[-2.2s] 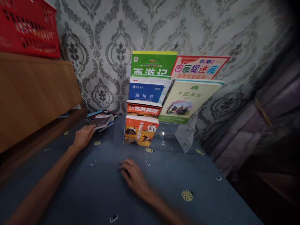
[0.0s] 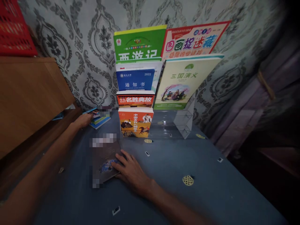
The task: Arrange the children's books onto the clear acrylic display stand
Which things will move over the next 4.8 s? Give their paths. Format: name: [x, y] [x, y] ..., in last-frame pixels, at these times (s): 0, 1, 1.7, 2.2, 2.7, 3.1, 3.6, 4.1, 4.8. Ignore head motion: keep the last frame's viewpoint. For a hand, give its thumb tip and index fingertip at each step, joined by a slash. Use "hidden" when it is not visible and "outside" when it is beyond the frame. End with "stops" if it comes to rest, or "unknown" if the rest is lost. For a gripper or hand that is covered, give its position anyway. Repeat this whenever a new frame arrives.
blue fantasy book with gold title and dark back: [106, 161] [116, 166] [118, 160] [123, 163] [120, 167] stops
black book with magenta trim: [98, 112] [93, 116] hidden hidden hidden hidden hidden hidden hidden
left hand: [92, 119]/[93, 119] [99, 158]/[96, 162] [113, 163]/[123, 156] [113, 163]/[121, 156] [106, 166]/[110, 157] [107, 166]/[109, 154] [107, 167]/[108, 154] [108, 163]/[108, 152] [105, 158]/[105, 159]
right hand: [114, 176]/[110, 164] [125, 169]/[121, 160] [116, 165]/[116, 150] [121, 171]/[128, 150] [120, 173]/[128, 151] [122, 174]/[127, 154] [119, 183]/[125, 161] [107, 209]/[103, 187] [136, 164]/[136, 150]

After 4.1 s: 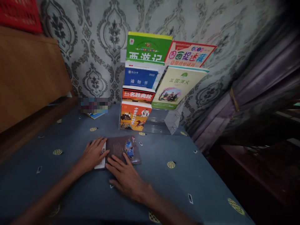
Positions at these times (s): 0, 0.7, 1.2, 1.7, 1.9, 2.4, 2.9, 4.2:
blue fantasy book with gold title and dark back: [117, 152] [119, 150] [117, 154] [117, 157] [119, 157] [118, 157] [117, 160] [120, 165]
left hand: [107, 148]/[107, 139] [108, 141]/[107, 142] [105, 171]/[107, 169] [113, 154]/[116, 148] [111, 157]/[118, 147] [117, 157]/[117, 145] [116, 157]/[114, 146] [114, 153]/[116, 147]
right hand: [108, 182]/[103, 166] [134, 148]/[135, 138] [142, 150]/[136, 153] [123, 150]/[117, 145] [103, 152]/[108, 141] [123, 151]/[127, 141] [128, 151]/[127, 146] [113, 188]/[111, 171]

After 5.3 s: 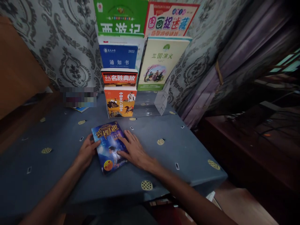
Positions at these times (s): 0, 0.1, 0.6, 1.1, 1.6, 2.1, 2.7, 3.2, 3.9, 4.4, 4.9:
left hand: [103, 139]/[98, 133] [100, 138]/[98, 133] [108, 131]/[108, 126] [119, 139]/[124, 134] [116, 165]/[128, 159] [122, 140]/[117, 142] [116, 133]/[115, 132] [111, 132]/[110, 131] [114, 130]/[113, 139] [105, 131]/[101, 128] unknown
right hand: [117, 152]/[117, 137] [119, 150]/[119, 136] [122, 148]/[120, 133] [129, 134]/[128, 125] [130, 134]/[125, 131] [129, 135]/[125, 131] [124, 138]/[119, 132] [126, 130]/[123, 132] [124, 134]/[122, 131] [121, 142]/[121, 132] [121, 139]/[124, 127]

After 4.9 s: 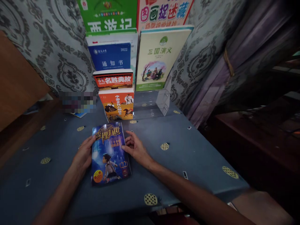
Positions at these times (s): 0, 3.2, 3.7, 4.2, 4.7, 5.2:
blue fantasy book with gold title and dark back: [110, 153] [138, 119] [138, 125] [138, 123] [155, 110] [170, 73]
right hand: [120, 147]/[123, 132] [157, 113]/[157, 113] [154, 121]/[155, 120] [152, 119]/[158, 120] [171, 106]/[167, 107] [194, 71]/[191, 67]

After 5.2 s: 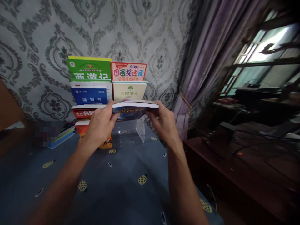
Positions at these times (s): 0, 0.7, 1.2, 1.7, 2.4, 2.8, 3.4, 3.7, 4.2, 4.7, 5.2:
blue fantasy book with gold title and dark back: [133, 111] [131, 113] [131, 117] [131, 117] [130, 115] stops
left hand: [117, 113]/[116, 106] [118, 114]/[117, 107] [120, 115]/[119, 110] [122, 117]/[116, 110] [127, 125]/[117, 115] [126, 125]/[117, 116] [126, 126]/[117, 118] stops
right hand: [147, 112]/[146, 108] [144, 113]/[143, 110] [143, 115]/[142, 110] [140, 116]/[140, 110] [138, 120]/[139, 109] [138, 120]/[141, 109] [137, 121]/[139, 110] [138, 121]/[137, 111] [137, 121]/[135, 113] [140, 121]/[136, 117] [140, 121]/[136, 116]

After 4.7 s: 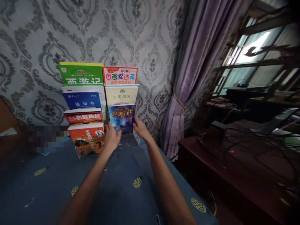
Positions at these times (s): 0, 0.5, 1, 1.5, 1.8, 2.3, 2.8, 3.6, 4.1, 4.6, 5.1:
black book with magenta trim: hidden hidden hidden [42, 140] [42, 140] [36, 140] [36, 143] [42, 183] [44, 181] [44, 181] [47, 181]
black book with teal trim: hidden hidden hidden hidden hidden hidden hidden [24, 148] [30, 146] [43, 141] [48, 143]
left hand: [119, 130]/[110, 121] [119, 131]/[110, 121] [120, 142]/[117, 128] [71, 157]/[75, 152] [53, 154]/[49, 147] [44, 145]/[45, 141] [40, 150]/[43, 147] [65, 158]/[62, 165] [26, 161]/[32, 151] [35, 150]/[46, 141] [35, 166]/[35, 167]
right hand: [134, 124]/[130, 119] [134, 123]/[130, 118] [137, 120]/[135, 120] [116, 120]/[125, 132] [67, 196]/[85, 191] [65, 212]/[78, 213] [65, 212]/[78, 211] [64, 209]/[78, 211] [64, 210]/[78, 210] [64, 210]/[79, 210] [67, 200]/[73, 208]

